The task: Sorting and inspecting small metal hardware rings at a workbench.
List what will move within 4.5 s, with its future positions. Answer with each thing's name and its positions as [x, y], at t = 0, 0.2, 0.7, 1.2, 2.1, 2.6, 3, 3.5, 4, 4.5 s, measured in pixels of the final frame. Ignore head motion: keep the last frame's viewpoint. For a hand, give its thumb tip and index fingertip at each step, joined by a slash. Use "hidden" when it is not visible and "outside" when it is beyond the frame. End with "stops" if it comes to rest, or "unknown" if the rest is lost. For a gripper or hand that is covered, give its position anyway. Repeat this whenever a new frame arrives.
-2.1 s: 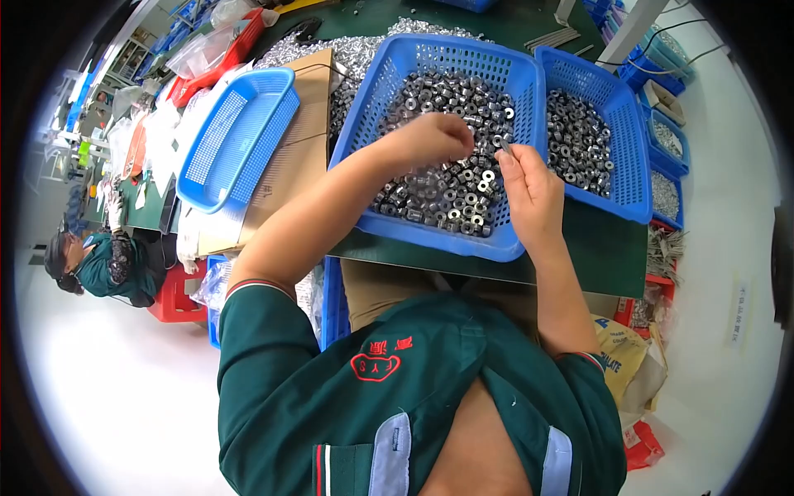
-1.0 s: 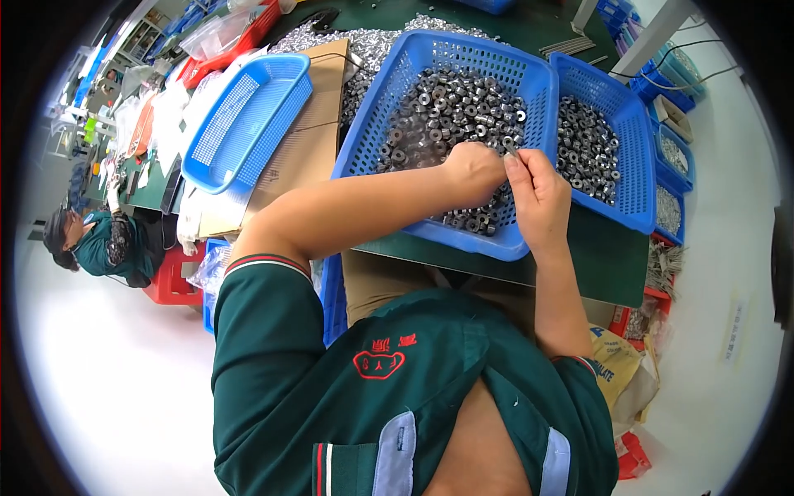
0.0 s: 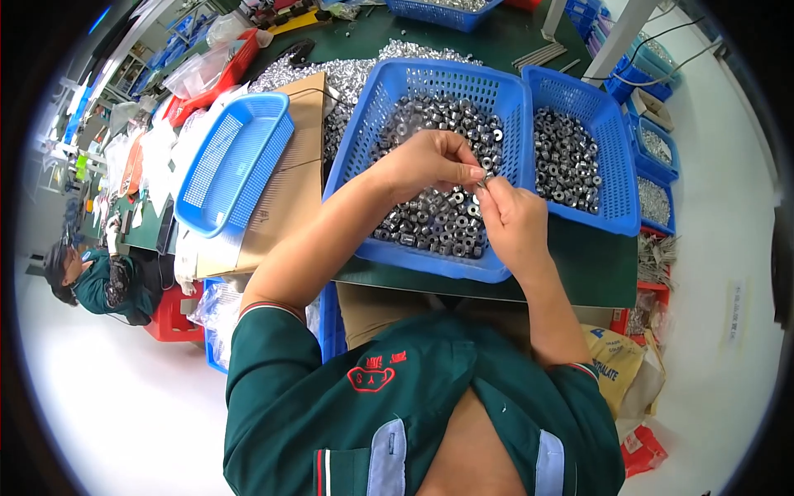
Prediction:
thin metal gauge pin: [483, 184] [480, 185] [488, 178] [486, 176] [522, 166] [515, 168] [514, 169] [513, 170] [510, 170] [496, 170]
handful of shiny metal rings: [480, 179] [479, 179] [479, 174] [478, 170] hidden hidden hidden hidden [477, 161] [494, 165]
left hand: [482, 173]/[474, 173] [482, 171]/[472, 173] [470, 200]/[466, 192] [476, 175]/[474, 176] [481, 191]/[488, 179] [481, 193]/[477, 183] [483, 194]/[495, 184] [485, 190]/[496, 186] [495, 148]/[493, 151] [493, 158]/[499, 158]
right hand: [480, 190]/[493, 203] [478, 192]/[491, 202] [483, 184]/[491, 193] [484, 185]/[490, 192] [520, 177]/[507, 183] [514, 178]/[504, 180] unknown

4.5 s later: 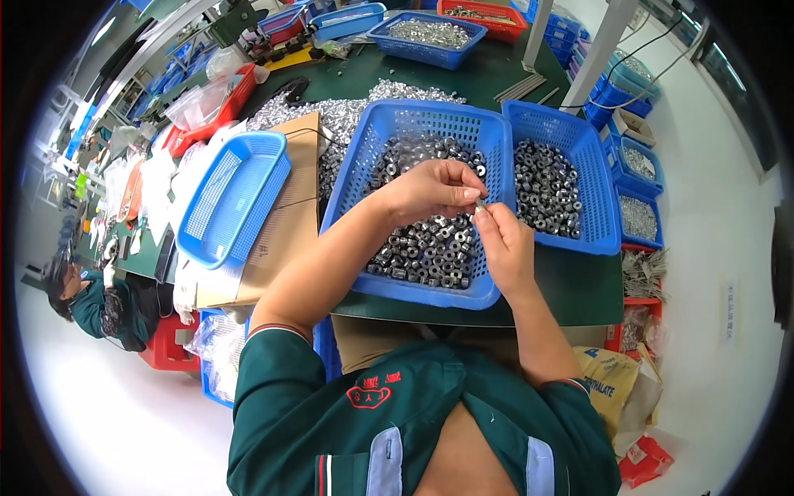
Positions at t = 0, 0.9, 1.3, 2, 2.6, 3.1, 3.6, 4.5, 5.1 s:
handful of shiny metal rings: [476, 198] [472, 203] hidden hidden [470, 193] [458, 196] [463, 200] [547, 213] hidden
left hand: [476, 192]/[481, 191] [475, 197]/[474, 195] [465, 204]/[462, 205] [457, 219]/[455, 214] [464, 193]/[467, 197] [463, 186]/[479, 195] [466, 191]/[466, 203] [545, 224]/[546, 223] [507, 133]/[506, 124]
right hand: [479, 214]/[477, 219] [474, 212]/[476, 221] [480, 209]/[477, 220] [477, 210]/[479, 221] [478, 210]/[476, 219] [474, 209]/[476, 219] [465, 215]/[475, 225] [433, 239]/[436, 228] [478, 204]/[481, 208]

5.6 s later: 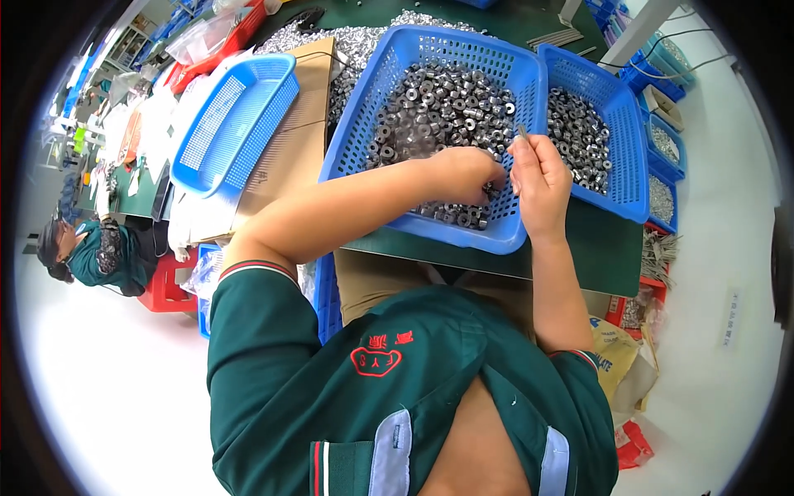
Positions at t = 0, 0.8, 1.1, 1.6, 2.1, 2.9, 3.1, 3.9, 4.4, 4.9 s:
thin metal gauge pin: [521, 130] [514, 135] [514, 132] [509, 134] [510, 138] [501, 138] [502, 140] [505, 142] hidden hidden
left hand: [484, 203]/[497, 189] [479, 193]/[478, 184] [480, 165]/[476, 159] [459, 212]/[472, 203] [461, 208]/[465, 207] [494, 120]/[497, 124] [496, 125]/[491, 131] [497, 133]/[497, 135] [464, 180]/[481, 175] [491, 137]/[491, 141]

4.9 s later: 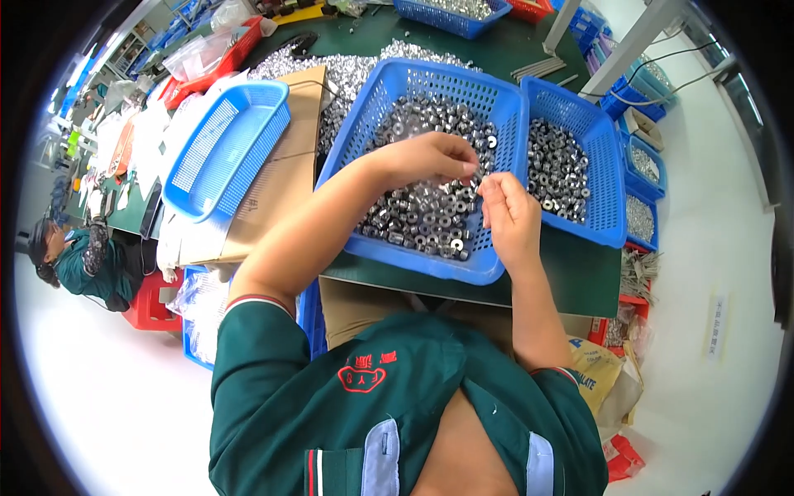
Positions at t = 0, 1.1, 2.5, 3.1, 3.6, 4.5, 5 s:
handful of shiny metal rings: [478, 175] [457, 165] [453, 163] [478, 173] [482, 174] [462, 169] [453, 167]
left hand: [473, 171]/[473, 175] [474, 149]/[470, 159] [473, 156]/[479, 159] [480, 163]/[474, 170] [483, 169]/[483, 171] [458, 198]/[464, 192] [478, 159]/[474, 162]

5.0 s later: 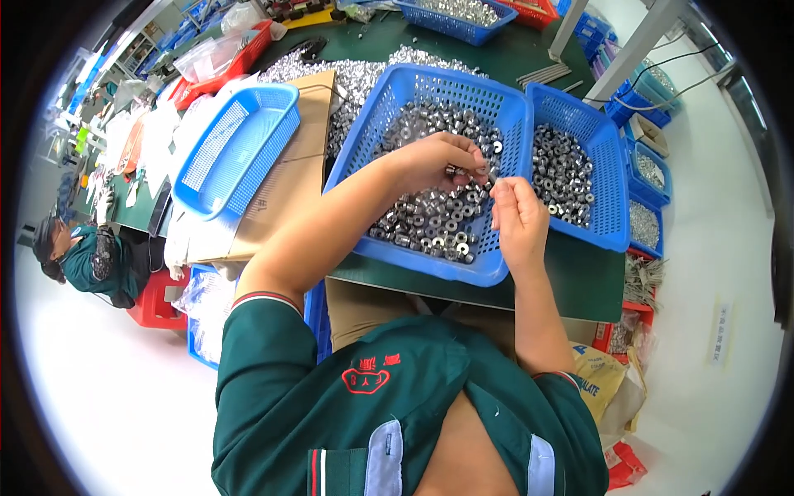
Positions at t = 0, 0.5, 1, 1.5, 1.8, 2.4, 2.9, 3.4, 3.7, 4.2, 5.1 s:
thin metal gauge pin: [493, 181] [492, 180] [482, 182] hidden hidden hidden hidden [482, 182] [480, 183] [473, 188] [472, 186]
handful of shiny metal rings: [458, 171] [488, 177] [478, 178] hidden hidden hidden hidden hidden hidden hidden hidden
handful of shiny metal rings: hidden hidden hidden hidden hidden hidden hidden [475, 167] [475, 179] [469, 182] hidden
left hand: [482, 163]/[479, 166] [487, 172]/[487, 170] [477, 172]/[470, 176] [562, 183]/[561, 178] [531, 198]/[540, 199] [447, 197]/[456, 190] [449, 203]/[456, 201] [471, 162]/[478, 163] [476, 169]/[480, 173] [476, 171]/[468, 184] [434, 212]/[436, 207]
right hand: [498, 184]/[493, 193] [491, 186]/[493, 192] [478, 189]/[489, 193] [448, 205]/[463, 204] [448, 202]/[451, 189] [486, 184]/[490, 187] [486, 188]/[491, 192] [485, 188]/[489, 193] [483, 191]/[488, 191] [475, 196]/[486, 199] unknown

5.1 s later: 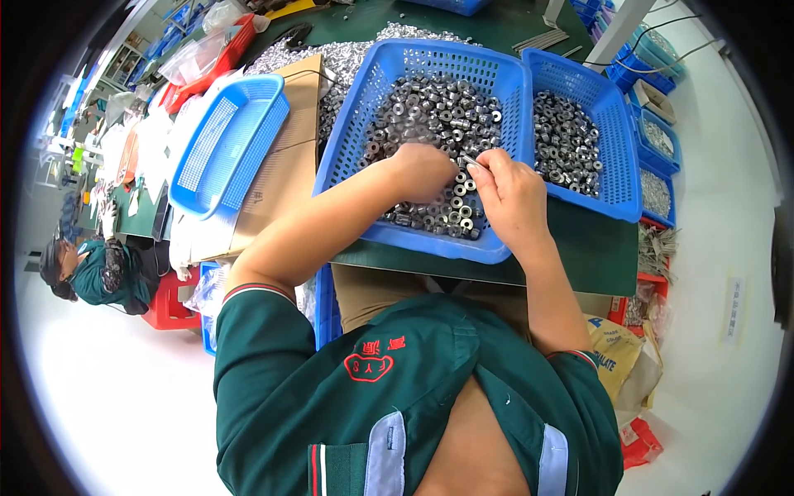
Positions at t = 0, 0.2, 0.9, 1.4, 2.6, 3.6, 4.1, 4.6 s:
handful of shiny metal rings: hidden hidden [475, 156] [475, 154] [470, 157] [468, 162] [451, 147] hidden
left hand: [435, 190]/[438, 184] [453, 174]/[452, 167] [476, 147]/[471, 154] [480, 145]/[470, 155] [465, 155]/[473, 159] [472, 149]/[474, 160] [463, 124]/[466, 146] [431, 186]/[439, 175]

